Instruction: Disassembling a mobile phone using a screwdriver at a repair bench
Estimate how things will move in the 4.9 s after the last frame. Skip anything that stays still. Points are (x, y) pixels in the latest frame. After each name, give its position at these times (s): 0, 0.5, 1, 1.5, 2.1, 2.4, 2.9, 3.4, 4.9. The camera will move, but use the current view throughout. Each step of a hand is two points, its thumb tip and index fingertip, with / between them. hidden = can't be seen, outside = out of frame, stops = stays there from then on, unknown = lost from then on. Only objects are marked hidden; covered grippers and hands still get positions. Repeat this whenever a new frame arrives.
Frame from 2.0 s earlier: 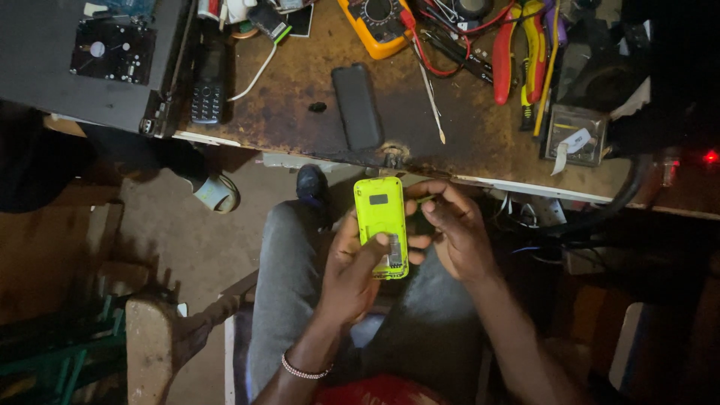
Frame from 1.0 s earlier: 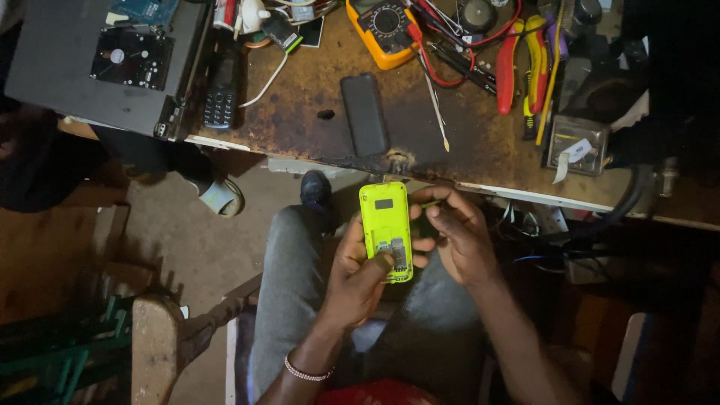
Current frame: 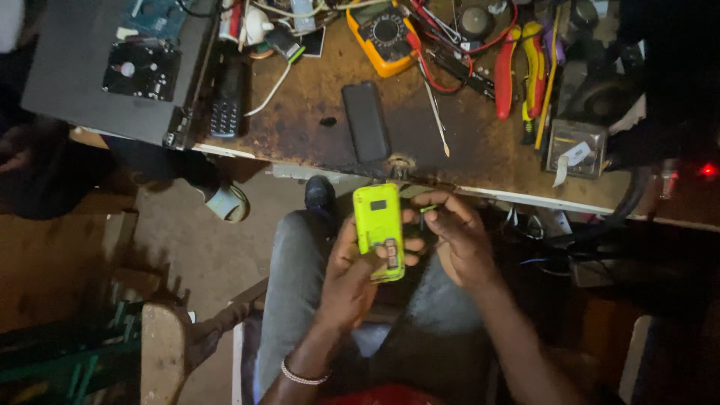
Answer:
lime green phone body: (379, 232) (356, 234) (359, 250) (349, 242) (287, 79) (282, 73) (287, 75) stops
black battery with green stripe: (428, 224) (418, 232) (419, 215) (417, 223) (426, 208) (432, 181) (356, 102) stops
left hand: (388, 251)/(387, 207) (368, 241)/(363, 216) (339, 237)/(378, 224) (322, 227)/(372, 212) (268, 69)/(300, 74) (268, 60)/(302, 70) (271, 63)/(298, 70) (273, 62)/(301, 71) (269, 70)/(293, 70)
right hand: (431, 212)/(421, 201) (418, 223)/(406, 209) (415, 224)/(418, 196) (418, 217)/(414, 202) (419, 212)/(423, 187) (424, 176)/(432, 154) (360, 105)/(367, 93) (440, 145)/(438, 131) outside

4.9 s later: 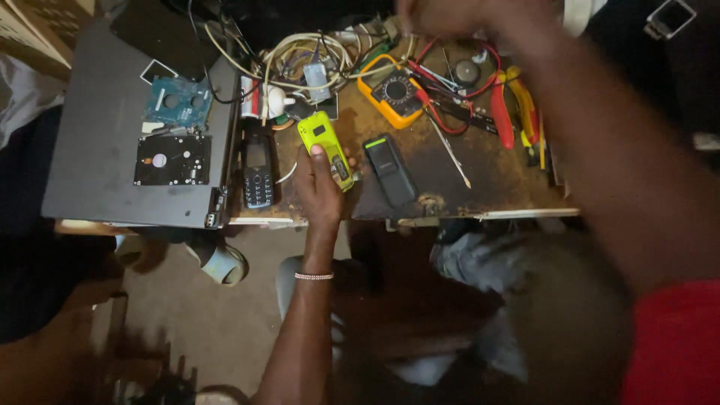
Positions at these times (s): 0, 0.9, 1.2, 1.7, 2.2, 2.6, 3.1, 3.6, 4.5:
lime green phone body: (326, 151) (317, 145) (315, 147) (321, 148) (345, 215) (346, 229) (335, 229) (331, 225) (335, 234)
black battery with green stripe: (381, 158) (381, 158) (381, 158) (381, 158) (381, 158) (381, 158) (381, 158) (359, 168) (354, 169)
black phone back cover: (390, 172) (390, 172) (390, 172) (390, 172) (390, 172) (390, 172) (390, 172) (368, 183) (366, 181)
green-handled screwdriver: hidden hidden hidden hidden (471, 199) (429, 167) (419, 166) (407, 181) (410, 171)
left hand: (314, 147)/(329, 141) (306, 141)/(320, 138) (303, 142)/(321, 137) (290, 150)/(329, 140) (322, 210)/(359, 205) (324, 222)/(369, 213) (310, 224)/(357, 214) (307, 220)/(349, 210) (305, 230)/(349, 214)
right hand: (416, 48)/(408, 61) (397, 52)/(383, 38) (400, 52)/(377, 41) (440, 37)/(479, 46) (481, 209)/(491, 173) (439, 168)/(440, 154) (424, 177)/(423, 163) (414, 194)/(412, 174) (414, 182)/(414, 162)

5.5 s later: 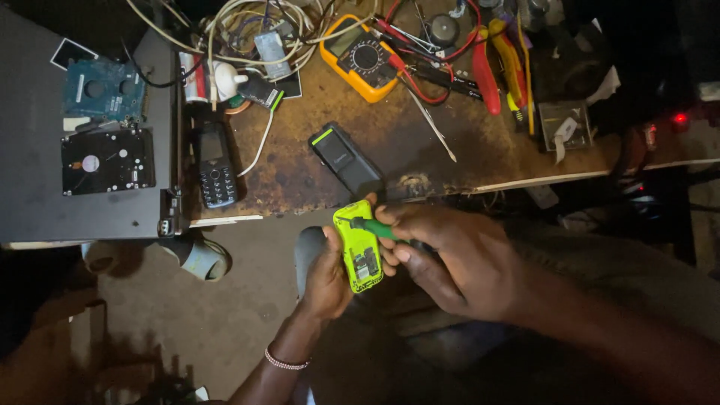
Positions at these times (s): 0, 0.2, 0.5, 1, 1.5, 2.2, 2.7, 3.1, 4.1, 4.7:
lime green phone body: (359, 246) (360, 246) (359, 246) (368, 252) (372, 253) (374, 257) (373, 256) (372, 255) (367, 254) (366, 253)
left hand: (327, 230)/(374, 199) (328, 231)/(374, 200) (329, 231)/(373, 199) (340, 237)/(372, 198) (347, 239)/(376, 204) (352, 240)/(398, 242) (340, 245)/(402, 251) (339, 245)/(387, 225) (334, 242)/(376, 201) (334, 241)/(376, 204)
right hand: (404, 253)/(383, 219) (407, 250)/(388, 221) (406, 253)/(388, 230) (408, 244)/(394, 235) (404, 234)/(407, 227) (403, 233)/(397, 218) (414, 234)/(403, 231) (392, 236)/(396, 222) (408, 233)/(405, 228) (403, 238)/(399, 228)

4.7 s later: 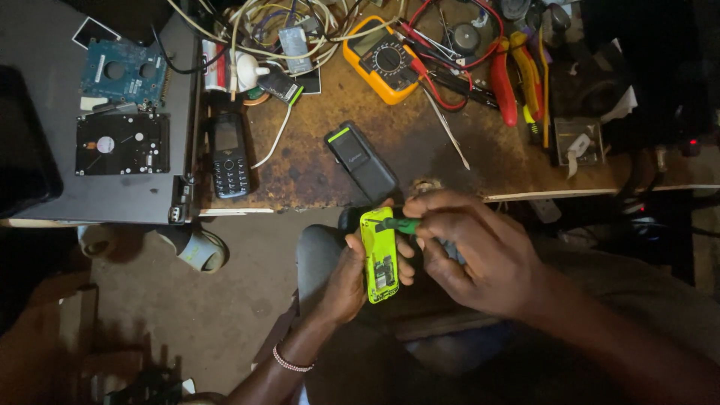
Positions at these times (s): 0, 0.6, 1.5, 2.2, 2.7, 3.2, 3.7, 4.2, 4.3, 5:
lime green phone body: (379, 254) (380, 255) (379, 253) (379, 255) (381, 256) (380, 255) (371, 250) (352, 231) (355, 230) (351, 241)
green-handled screwdriver: (406, 226) (405, 229) (412, 226) (413, 225) (413, 228) (414, 229) (424, 212) (394, 198) (394, 201) (409, 219)
left hand: (350, 240)/(391, 206) (353, 240)/(391, 206) (348, 240)/(392, 207) (349, 242)/(391, 205) (352, 244)/(390, 204) (352, 243)/(390, 203) (343, 241)/(403, 250) (316, 218)/(369, 187) (316, 211)/(373, 183) (312, 211)/(374, 196)
right hand: (425, 241)/(423, 231) (426, 245)/(429, 244) (432, 242)/(432, 240) (431, 243)/(430, 239) (430, 245)/(432, 242) (431, 248)/(432, 242) (437, 231)/(441, 224) (414, 221)/(404, 216) (416, 224)/(401, 220) (427, 241)/(428, 235)

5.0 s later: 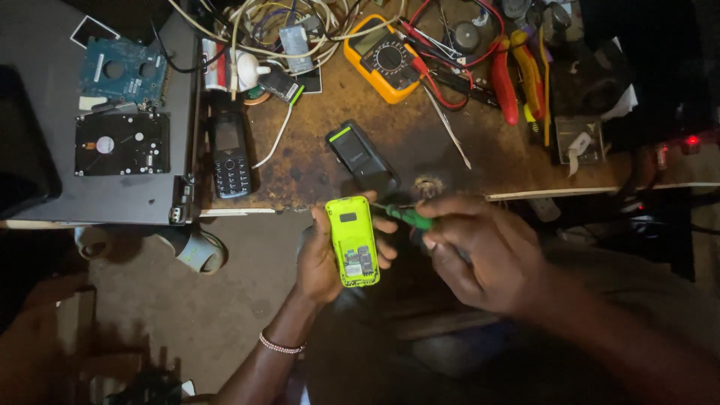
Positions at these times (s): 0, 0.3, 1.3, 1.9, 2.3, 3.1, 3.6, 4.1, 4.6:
lime green phone body: (353, 241) (354, 242) (355, 243) (359, 248) (354, 242) (359, 248) (368, 252) stops
green-handled screwdriver: (414, 218) (417, 224) (398, 223) (402, 224) (391, 220) (406, 216) (408, 212) (412, 212) (414, 210)
left hand: (314, 210)/(376, 196) (314, 211)/(377, 198) (328, 226)/(369, 200) (328, 222)/(369, 204) (324, 219)/(362, 203) (331, 221)/(371, 203) (341, 228)/(381, 205) stops
right hand: (432, 240)/(433, 235) (435, 243)/(435, 239) (418, 247)/(406, 238) (397, 232)/(408, 231) (380, 246)/(393, 227) (410, 229)/(412, 219) (422, 224)/(429, 218) (412, 231)/(419, 211) (421, 227)/(428, 209)

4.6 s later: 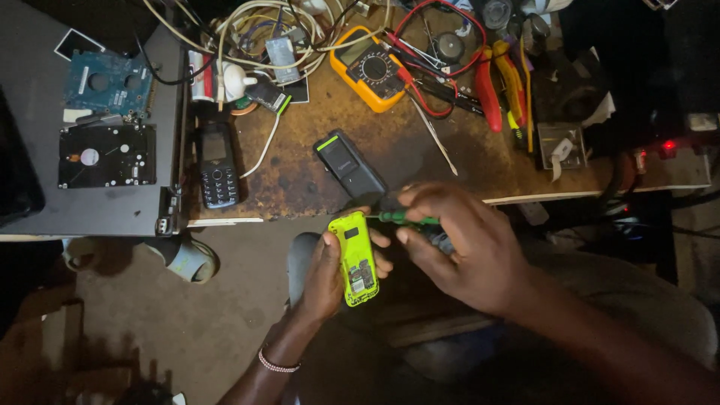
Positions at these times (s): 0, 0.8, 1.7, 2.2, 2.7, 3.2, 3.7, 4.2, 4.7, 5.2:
lime green phone body: (354, 258) (350, 256) (350, 255) (351, 256) (351, 256) (351, 257) (352, 257) (351, 256) (345, 253) (350, 240)
green-handled screwdriver: (397, 217) (394, 219) (393, 219) (394, 220) (394, 223) (394, 224) (393, 227) (397, 223) (404, 200) (378, 207)
left hand: (328, 237)/(370, 212) (321, 231)/(366, 210) (319, 231)/(366, 209) (321, 232)/(367, 210) (322, 231)/(368, 210) (322, 233)/(367, 211) (324, 234)/(368, 213) (319, 231)/(366, 211) (313, 227)/(360, 206) (308, 209)/(366, 187)
right hand: (405, 234)/(411, 216) (414, 236)/(408, 227) (415, 237)/(411, 222) (413, 237)/(408, 228) (413, 240)/(408, 231) (411, 242)/(406, 233) (403, 247)/(409, 239) (418, 241)/(413, 244) (426, 218)/(419, 212) (400, 227)/(386, 205)

